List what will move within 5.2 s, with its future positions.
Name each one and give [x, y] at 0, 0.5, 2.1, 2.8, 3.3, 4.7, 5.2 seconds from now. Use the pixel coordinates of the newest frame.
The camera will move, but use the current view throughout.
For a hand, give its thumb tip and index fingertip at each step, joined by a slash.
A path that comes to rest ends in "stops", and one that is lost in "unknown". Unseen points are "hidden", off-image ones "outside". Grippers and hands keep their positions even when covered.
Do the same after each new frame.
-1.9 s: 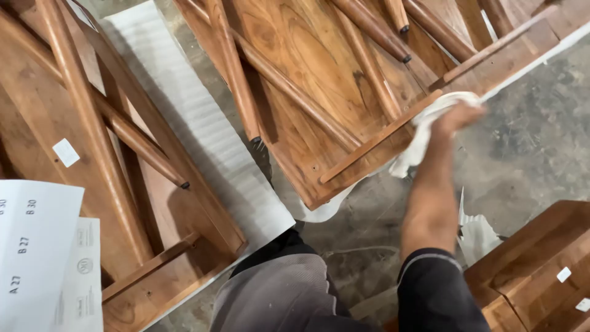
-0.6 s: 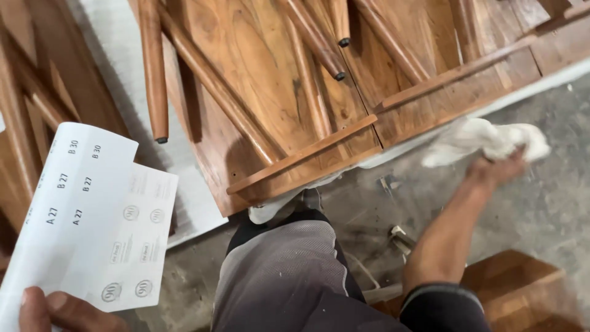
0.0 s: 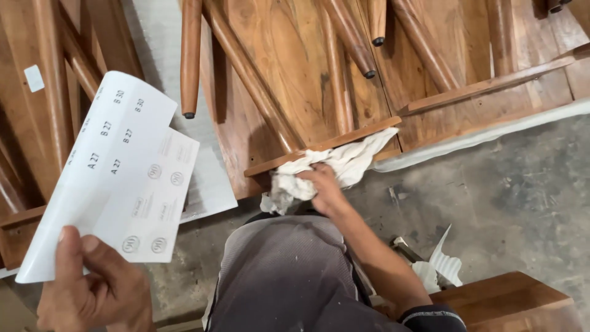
white cloth rag: [327, 168] [428, 137] outside outside [470, 103] outside outside
white sheet of printed labels: [115, 180] [99, 184] [336, 54] [310, 66] [350, 46] hidden hidden
left hand: [89, 245]/[75, 225] [75, 245]/[68, 231] [337, 127]/[322, 95] [312, 127]/[282, 116] [343, 97]/[317, 88] unknown
right hand: [300, 174]/[295, 166] [435, 137]/[430, 122] [555, 141]/[555, 129] outside [451, 120]/[452, 109] outside [587, 67]/[588, 61]

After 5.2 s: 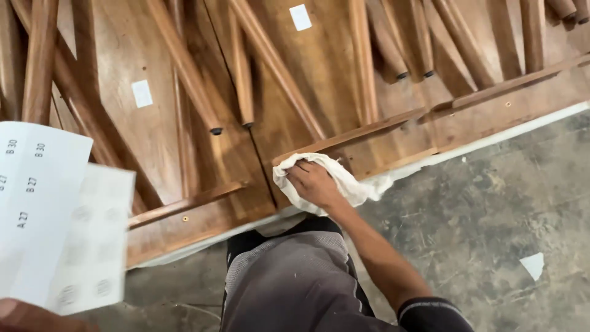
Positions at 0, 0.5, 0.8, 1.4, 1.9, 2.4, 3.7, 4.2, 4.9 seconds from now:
white cloth rag: [330, 180] [398, 149] [425, 139] [484, 169] [392, 249] [304, 184] [439, 120] [325, 155] [303, 242]
white sheet of printed labels: hidden [113, 252] [134, 259] [142, 244] [178, 217] [191, 239] [160, 252] [190, 236] [207, 235]
right hand: [291, 177]/[291, 171] [406, 120]/[408, 114] [421, 137]/[424, 133] [510, 167]/[538, 152] [412, 284]/[405, 267] [324, 210]/[309, 191] [438, 127]/[442, 117] [337, 166]/[334, 158] [328, 236]/[323, 238]

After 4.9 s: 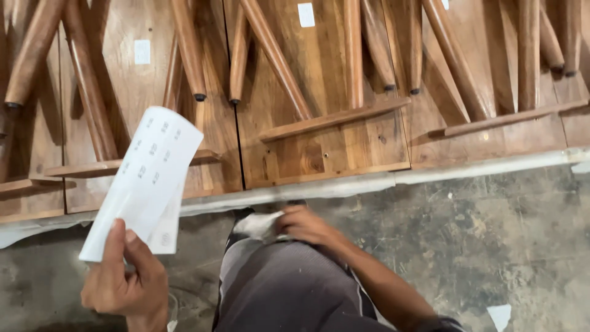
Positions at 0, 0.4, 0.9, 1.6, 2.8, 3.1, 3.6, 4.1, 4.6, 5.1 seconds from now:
white cloth rag: [258, 227] [297, 161] [330, 141] [309, 217] [539, 144] [511, 144] [530, 139] [448, 152] [500, 147] [546, 136]
white sheet of printed labels: [149, 180] [116, 177] [19, 163] [70, 107] [494, 9] [469, 24] [456, 26] [458, 30] [453, 31] [448, 34]
left hand: [125, 230]/[117, 215] [89, 223]/[80, 212] outside [131, 136]/[125, 120] [494, 77]/[516, 34] [473, 89]/[493, 43] [467, 89]/[485, 44] [471, 88]/[495, 41] [468, 87]/[492, 41] [464, 88]/[487, 43]
right hand: [284, 226]/[279, 227] [313, 181]/[307, 176] [324, 159]/[327, 144] [330, 225]/[324, 216] [554, 136]/[569, 118] [505, 152]/[529, 150] [523, 140]/[537, 127] [444, 182]/[447, 157] [467, 152]/[498, 145] [516, 155]/[519, 138]

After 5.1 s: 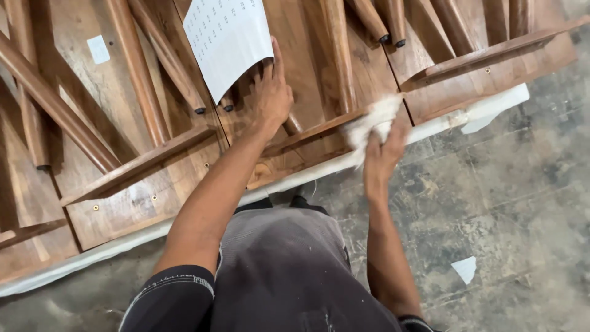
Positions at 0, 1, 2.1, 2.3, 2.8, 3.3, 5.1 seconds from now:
white cloth rag: [372, 124] outside outside [516, 72] [490, 136] [441, 108] outside
white sheet of printed labels: [227, 41] outside outside outside outside outside hidden
left hand: [282, 89]/[271, 42] [452, 11]/[431, 4] [463, 17]/outside [451, 25]/outside [454, 22]/outside [450, 23]/outside unknown
right hand: [347, 152]/[350, 131] [566, 85]/outside [541, 72]/[563, 54] [465, 94]/[473, 78] [496, 151]/[480, 139] [431, 137]/[426, 121] outside

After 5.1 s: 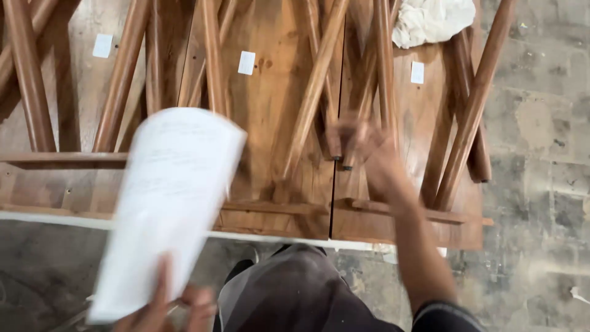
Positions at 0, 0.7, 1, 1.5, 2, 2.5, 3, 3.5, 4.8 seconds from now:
right hand: [382, 114]/[369, 109] outside/[330, 324] outside outside outside outside outside outside outside

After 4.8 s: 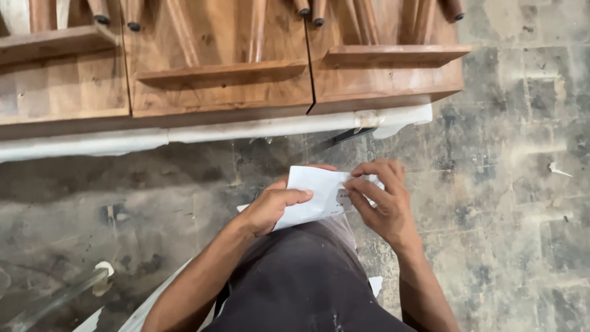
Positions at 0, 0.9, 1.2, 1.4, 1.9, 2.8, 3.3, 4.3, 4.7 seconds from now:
white sheet of printed labels: [318, 194] [342, 152] [337, 156] [334, 160] [332, 159] [360, 137] [361, 147] [346, 138] [349, 143]
small white label sticker: [345, 184] [402, 83] [401, 81] [402, 83] [402, 88] [415, 75] stops
small white label sticker: hidden hidden hidden hidden hidden [384, 132] [384, 142] [418, 72] [417, 72]
left hand: [309, 197]/[331, 173] [326, 163]/[327, 137] [322, 167]/[322, 142] [319, 170]/[320, 146] [315, 168]/[318, 142] [348, 153]/[356, 127] [349, 158]/[359, 135] [329, 159]/[332, 126] [332, 164]/[333, 131]
right hand: [351, 188]/[351, 180] [401, 81]/[417, 70] [401, 79]/[422, 69] [406, 81]/[425, 76] [408, 97]/[408, 75] [379, 142]/[379, 121] [382, 149]/[381, 134] [407, 67]/[411, 67] [406, 65]/[412, 64]

